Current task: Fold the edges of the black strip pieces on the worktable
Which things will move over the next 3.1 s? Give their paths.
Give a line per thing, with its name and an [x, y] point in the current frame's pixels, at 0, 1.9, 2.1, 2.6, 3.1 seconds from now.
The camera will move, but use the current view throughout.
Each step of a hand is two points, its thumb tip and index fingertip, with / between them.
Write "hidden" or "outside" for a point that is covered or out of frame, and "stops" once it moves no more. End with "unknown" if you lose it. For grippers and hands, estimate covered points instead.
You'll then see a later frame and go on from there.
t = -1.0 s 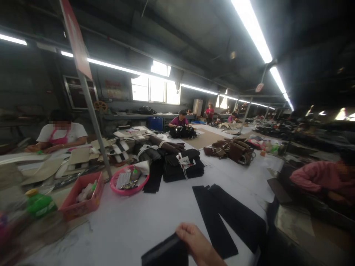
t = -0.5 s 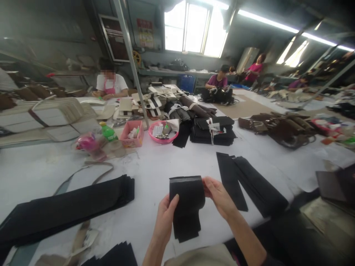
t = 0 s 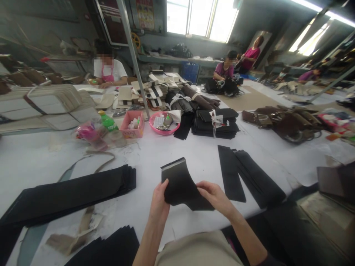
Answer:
black strip piece: [182, 189] [146, 190] [162, 191] [163, 192] [177, 183]
black strip piece: hidden [234, 171] [232, 180] [234, 177] [232, 179]
left hand: [169, 179]/[170, 174] [136, 180]/[136, 178] [154, 180]/[155, 178] [156, 179]/[157, 177] [169, 173]/[167, 173]
right hand: [198, 188]/[194, 188] [251, 172]/[241, 170] [242, 175]/[234, 171] [244, 173]/[234, 169] [189, 186]/[187, 174]

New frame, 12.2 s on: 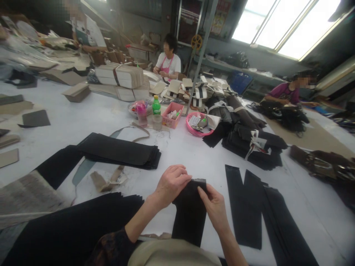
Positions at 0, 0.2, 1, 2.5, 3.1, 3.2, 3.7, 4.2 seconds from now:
black strip piece: [190, 212] [190, 213] [188, 214] [181, 212] [180, 214] [181, 214] [183, 213] [183, 212]
left hand: [189, 180]/[192, 178] [188, 180]/[191, 180] [186, 182]/[187, 185] [181, 189]/[180, 190] [183, 195]/[180, 192] [183, 194]/[180, 192] [183, 190]/[180, 190] [182, 178]/[183, 176]
right hand: [199, 188]/[196, 189] [197, 190]/[195, 189] [195, 191]/[191, 186] [185, 194]/[184, 197] [184, 194]/[183, 198] [184, 194]/[184, 199] [190, 192]/[190, 182] [191, 181]/[192, 186]

